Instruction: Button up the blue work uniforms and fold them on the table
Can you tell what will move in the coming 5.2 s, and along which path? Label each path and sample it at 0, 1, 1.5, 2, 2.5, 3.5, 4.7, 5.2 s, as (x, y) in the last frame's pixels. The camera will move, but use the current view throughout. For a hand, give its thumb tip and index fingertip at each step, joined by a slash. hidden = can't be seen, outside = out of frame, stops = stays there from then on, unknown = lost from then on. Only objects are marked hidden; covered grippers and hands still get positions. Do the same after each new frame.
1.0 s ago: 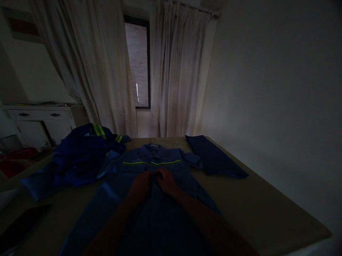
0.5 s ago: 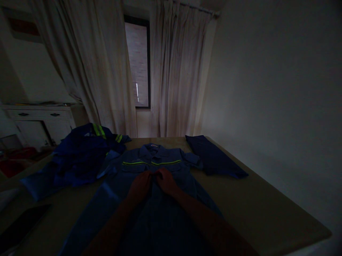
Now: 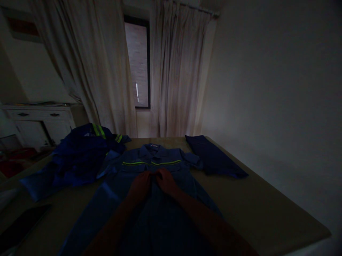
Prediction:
light blue work shirt with thin yellow stripe: (152, 196) (152, 187) (151, 185) (155, 183) (159, 183) (158, 177) (153, 180) (160, 179)
left hand: (149, 176)/(153, 177) (161, 196)/(162, 179) (161, 209)/(163, 186) (149, 174)/(152, 168) (115, 160)/(111, 159) (134, 148)/(135, 147) (113, 157)/(111, 157) (106, 151)/(104, 152)
right hand: (158, 177)/(154, 175) (153, 157)/(156, 153) (170, 155)/(171, 153) (188, 157)/(187, 151) unknown

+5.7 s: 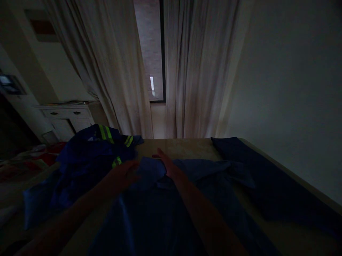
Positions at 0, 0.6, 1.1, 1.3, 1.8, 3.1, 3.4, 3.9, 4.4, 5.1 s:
left hand: (139, 175)/(140, 165) (127, 179)/(126, 181) (171, 176)/(169, 167) (202, 179)/(199, 168) (213, 189)/(214, 178) unknown
right hand: (157, 151)/(151, 157) (161, 151)/(161, 147) (224, 166)/(222, 155) (234, 168)/(230, 161) (233, 150)/(233, 148) (202, 178)/(199, 172) (198, 169)/(196, 160) (201, 169)/(193, 165) (200, 167)/(202, 167) (202, 173)/(199, 173)

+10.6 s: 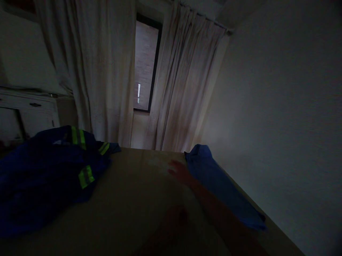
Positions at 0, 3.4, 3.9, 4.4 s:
dark blue work shirt with reflective stripes: (53, 174) outside (115, 254) (130, 249)
right hand: (170, 170)/(168, 163) (188, 204)/(187, 195) (164, 228)/(164, 221) (180, 214)/(178, 202)

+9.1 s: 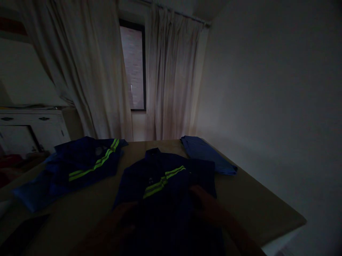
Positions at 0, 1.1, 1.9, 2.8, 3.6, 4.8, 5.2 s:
dark blue work shirt with reflective stripes: (163, 199) (153, 189) (155, 192) (155, 191) (157, 194) (156, 200) (154, 201)
left hand: (136, 217)/(137, 197) (133, 177)/(132, 170) (136, 174)/(133, 168) (134, 174)/(133, 170) (117, 248)/(123, 230) (129, 221)/(133, 216) (139, 236)/(144, 209)
right hand: (191, 207)/(186, 190) (176, 212)/(178, 201) (202, 209)/(200, 192) (200, 209)/(198, 198) (197, 199)/(195, 201) (173, 203)/(172, 196) (153, 189)/(154, 184)

